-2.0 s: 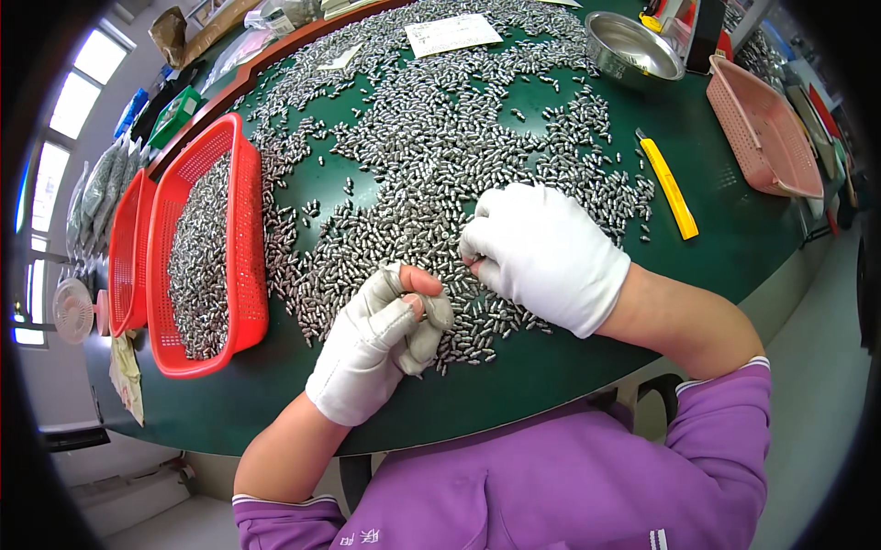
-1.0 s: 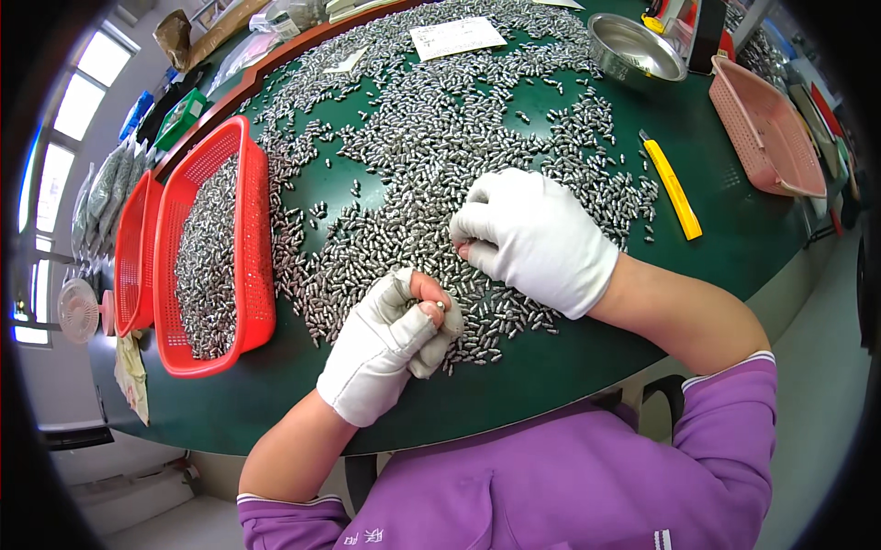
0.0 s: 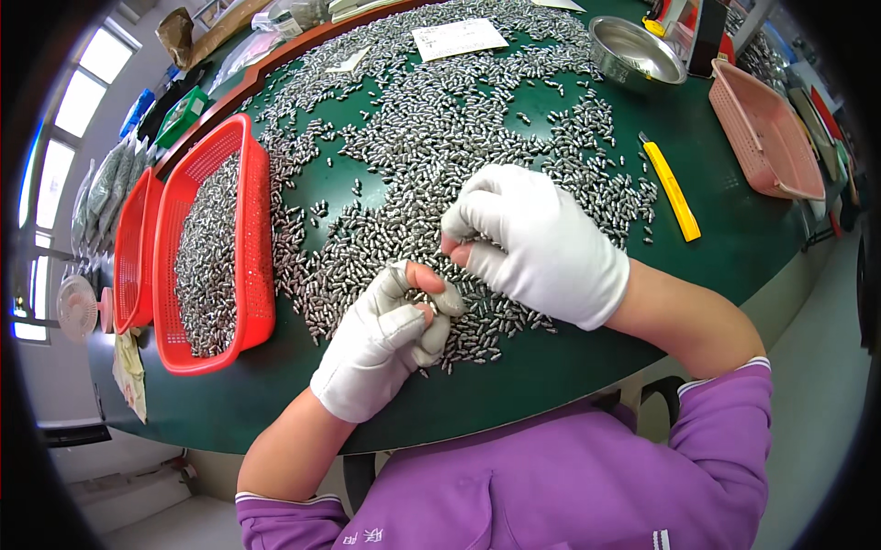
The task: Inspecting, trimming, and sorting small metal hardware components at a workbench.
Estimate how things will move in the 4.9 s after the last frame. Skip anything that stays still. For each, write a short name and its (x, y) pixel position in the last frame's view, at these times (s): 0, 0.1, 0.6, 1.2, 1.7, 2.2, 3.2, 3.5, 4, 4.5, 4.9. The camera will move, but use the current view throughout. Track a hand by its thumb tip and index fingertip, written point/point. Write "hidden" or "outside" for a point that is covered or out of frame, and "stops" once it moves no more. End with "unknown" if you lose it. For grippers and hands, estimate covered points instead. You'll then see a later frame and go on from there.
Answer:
handful of small metal pieces: (417, 300) (422, 302) (422, 302) (422, 300) (421, 306) (422, 300) (415, 302) (417, 305) (420, 305) (430, 313) (441, 310)
left hand: (426, 307)/(428, 289) (435, 307)/(440, 289) (432, 302)/(442, 297) (436, 304)/(441, 291) (439, 305)/(444, 300) (428, 295)/(445, 299) (422, 292)/(426, 295) (409, 288)/(420, 289) (423, 299)/(437, 289) (453, 304)/(463, 310) (443, 299)/(462, 309)
right hand: (460, 253)/(463, 240) (455, 284)/(451, 266) (468, 242)/(454, 222) (469, 242)/(472, 229) (448, 308)/(442, 293) (487, 236)/(490, 223) (505, 247)/(499, 236) (498, 238)/(497, 230) (485, 268)/(482, 259) (485, 306)/(473, 283) (493, 254)/(503, 240)

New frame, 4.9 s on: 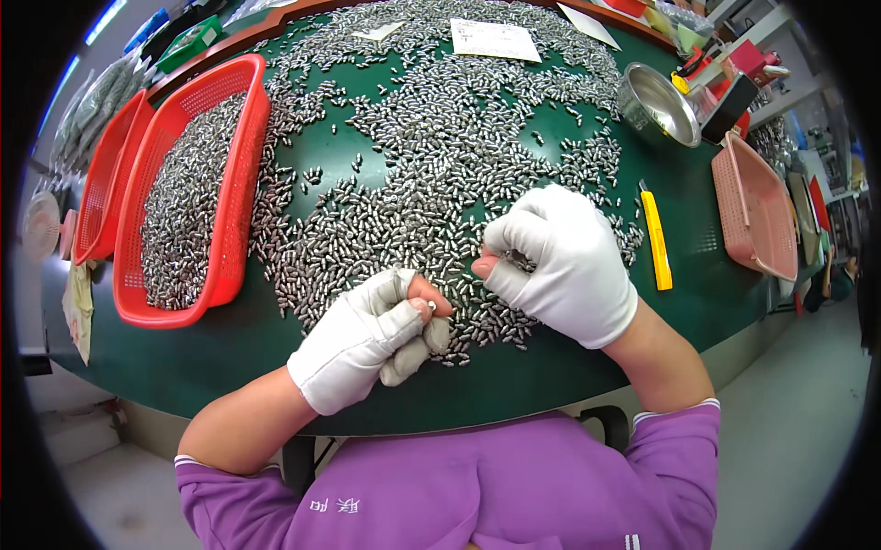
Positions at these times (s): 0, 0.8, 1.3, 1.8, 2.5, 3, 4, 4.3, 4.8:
handful of small metal pieces: (420, 307) (391, 290) (391, 286) (346, 335) (443, 385) (486, 367) (471, 356) (465, 359) (472, 363)
left hand: (425, 296)/(439, 309) (399, 292)/(413, 281) (386, 286)/(413, 264) (318, 288)/(356, 301) (435, 362)/(455, 350) (516, 366)/(514, 360) (487, 353)/(492, 346) (484, 364)/(482, 341) (500, 365)/(499, 354)
right hand: (483, 262)/(496, 252) (477, 287)/(480, 277) (492, 280)/(499, 275) (498, 321)/(499, 307) (517, 344)/(524, 333) (519, 369)/(521, 356) (530, 329)/(531, 319) (517, 335)/(520, 328) (512, 350)/(523, 336)

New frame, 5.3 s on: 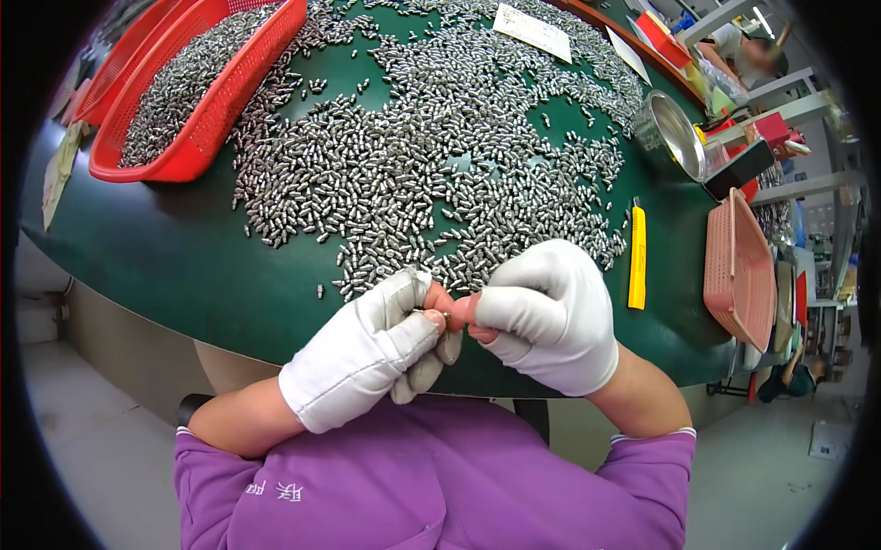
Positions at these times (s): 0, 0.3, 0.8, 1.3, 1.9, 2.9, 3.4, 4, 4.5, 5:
yellow utility knife: (639, 254) (639, 254) (639, 254) (639, 254) (639, 254) (639, 254) (639, 254) (639, 254) (637, 243) (686, 292)
handful of small metal pieces: (421, 315) (415, 307) (409, 306) (392, 301) (424, 316) (415, 308) (205, 48) hidden hidden hidden
left hand: (444, 306)/(449, 321) (443, 305)/(441, 313) (433, 310)/(438, 307) (400, 281)/(406, 290) (455, 324)/(459, 315) (451, 309)/(443, 314) (201, 24)/(221, 32) (172, 55)/(173, 45) (360, 347)/(353, 350) (354, 342)/(355, 336)
right hand: (467, 327)/(474, 314) (482, 295)/(490, 284) (473, 302)/(487, 285) (475, 343)/(485, 326) (460, 348)/(472, 324) (475, 320)/(480, 308) (483, 297)/(485, 284) (499, 255)/(501, 250) (639, 259)/(676, 234) (671, 304)/(679, 267)

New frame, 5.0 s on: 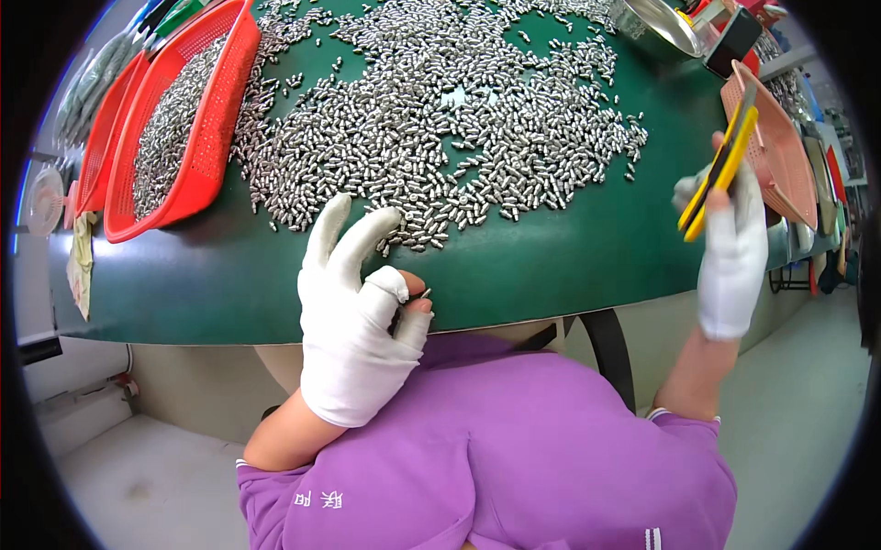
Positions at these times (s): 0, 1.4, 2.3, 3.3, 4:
yellow utility knife: (721, 165) (483, 321) (446, 329) (544, 274) (730, 191)
small oval metal piece: (425, 293) (428, 301) (287, 243) (296, 252) (294, 253)
left hand: (406, 301)/(403, 292) (397, 304)/(388, 314) (280, 246)/(263, 219) (294, 249)/(280, 245) (290, 251)/(274, 240)
right hand: (710, 180)/(706, 143) (539, 361)/(487, 309) (482, 327)/(454, 269) (553, 289)/(555, 220) (708, 196)/(708, 177)

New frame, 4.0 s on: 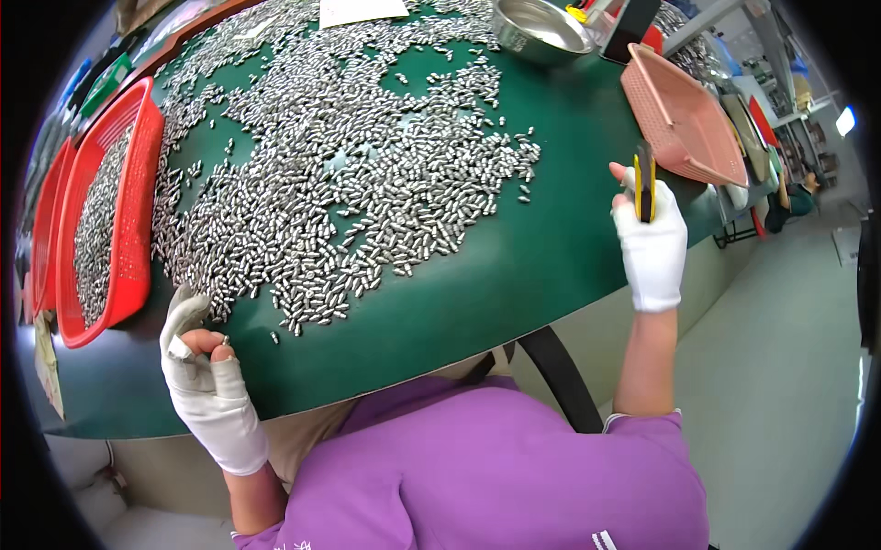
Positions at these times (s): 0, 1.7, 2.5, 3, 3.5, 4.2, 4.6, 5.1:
yellow utility knife: (644, 181) (608, 172) stops
left hand: (222, 340)/(206, 331) (303, 340)/(303, 326) (333, 325)/(352, 333) (333, 329)/(347, 319) (355, 338)/(359, 328) (365, 338)/(367, 333) (340, 330)/(357, 334) (346, 338)/(355, 330)
right hand: (620, 195)/(617, 175) (385, 285)/(392, 279) (370, 273)/(370, 251) (398, 277)/(403, 263) (386, 288)/(391, 274) (379, 334)/(369, 308) (378, 279)/(375, 265) (383, 293)/(372, 280)

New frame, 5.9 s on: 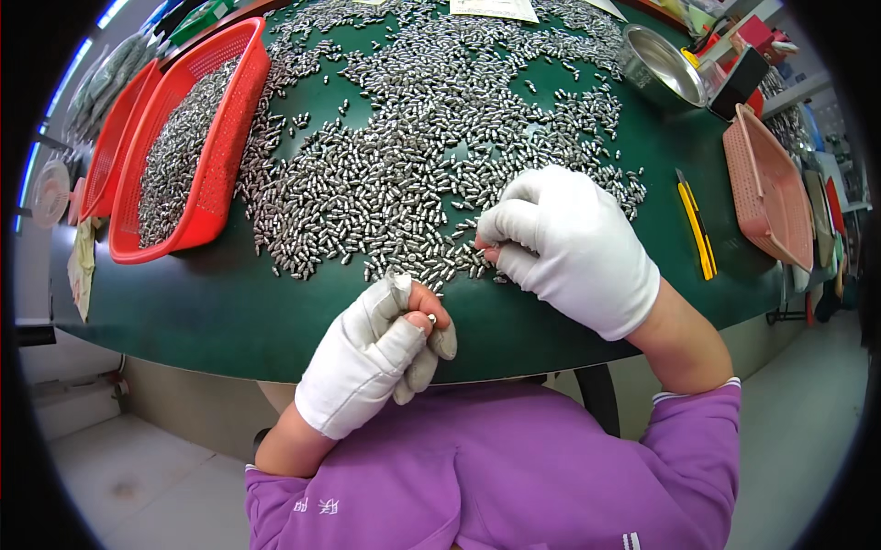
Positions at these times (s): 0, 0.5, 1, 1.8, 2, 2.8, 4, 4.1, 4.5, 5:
yellow utility knife: (697, 227) (697, 227) (697, 227) (697, 227) (697, 227) (697, 227) (479, 366) (470, 363) stops
small oval metal piece: hidden hidden hidden (446, 327) (446, 324) (446, 335) (420, 342) stops
left hand: (428, 305)/(434, 318) (428, 321)/(435, 314) (446, 327)/(451, 317) (454, 331)/(440, 323) (449, 327)/(440, 321) (441, 339)/(440, 330) (407, 350)/(406, 345) (407, 350)/(404, 347) (410, 352)/(405, 349) (402, 350)/(399, 345)
right hand: (489, 252)/(495, 242) (489, 289)/(487, 273) (453, 341)/(454, 315) (461, 322)/(471, 316) (481, 271)/(495, 265) (723, 123)/(725, 123) (514, 403)/(478, 358) (510, 405)/(468, 358) (517, 409)/(470, 362) (536, 390)/(488, 348)

